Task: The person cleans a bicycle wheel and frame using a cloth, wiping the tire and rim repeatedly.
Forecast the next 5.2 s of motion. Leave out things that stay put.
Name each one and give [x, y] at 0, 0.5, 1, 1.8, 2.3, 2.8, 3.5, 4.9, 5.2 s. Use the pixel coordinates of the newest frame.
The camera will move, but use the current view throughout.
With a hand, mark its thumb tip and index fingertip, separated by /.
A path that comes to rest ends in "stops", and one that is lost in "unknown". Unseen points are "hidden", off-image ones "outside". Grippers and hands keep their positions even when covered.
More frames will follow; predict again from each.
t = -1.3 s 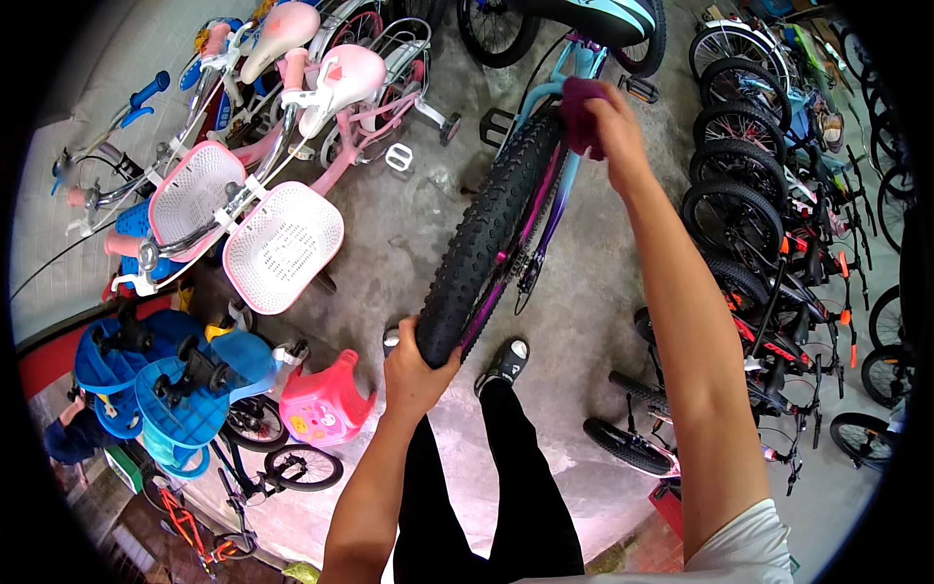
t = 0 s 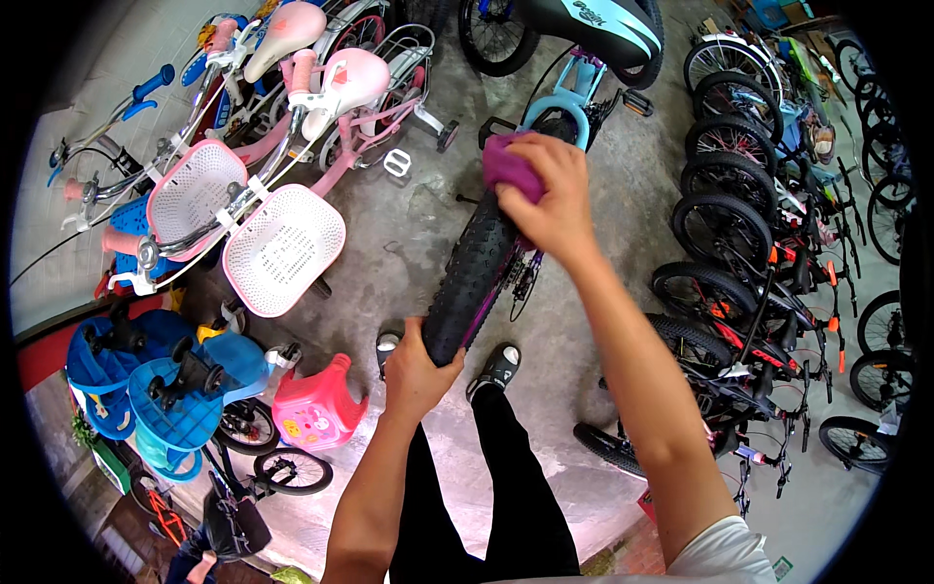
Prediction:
purple cleaning cloth: [509, 164] [484, 270] [435, 383] [513, 146] [498, 287] [533, 150] [457, 301] [511, 182] [494, 307]
light blue and purple fat-tire bicycle: [537, 143] [534, 160] [533, 160] [519, 171] [536, 167] [513, 183] [544, 165] [538, 154] [535, 162]
left hand: [458, 352]/[421, 323] [455, 368]/[416, 335] [481, 293]/[449, 248] [488, 292]/[452, 271] [504, 287]/[452, 253] [508, 274]/[445, 233] [479, 346]/[449, 317] [443, 385]/[413, 368] [445, 389]/[411, 366]
right hand: [517, 181]/[520, 155] [487, 277]/[499, 245] [443, 402]/[440, 373] [520, 151]/[511, 146] [529, 310]/[519, 304] [542, 174]/[552, 136] [487, 333]/[462, 313] [512, 220]/[508, 176] [512, 340]/[498, 294]

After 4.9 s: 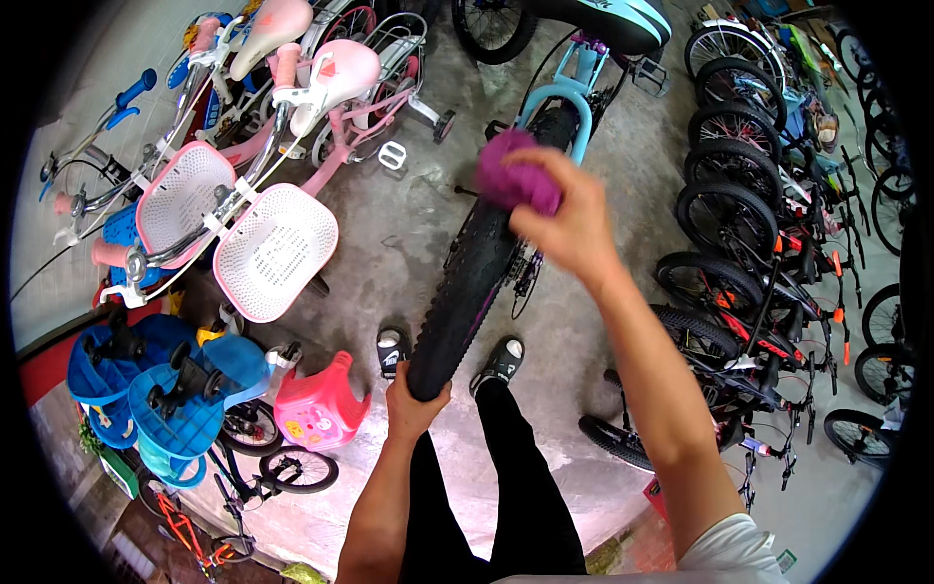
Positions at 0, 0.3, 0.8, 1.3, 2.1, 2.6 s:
purple cleaning cloth: [515, 174] [499, 308] [461, 370] [598, 121] [557, 339] [524, 173]
light blue and purple fat-tire bicycle: [543, 143] [540, 151] [535, 151] [536, 158] [537, 156] [527, 156]
left hand: [447, 384]/[417, 367] [450, 388]/[414, 364] [477, 289]/[442, 240] [489, 315]/[450, 284] [493, 313]/[440, 269] [491, 311]/[438, 270]
right hand: [517, 214]/[512, 167] [518, 343]/[502, 294] [492, 390]/[475, 340] [597, 136]/[597, 96] [599, 319]/[568, 282] [524, 165]/[532, 131]

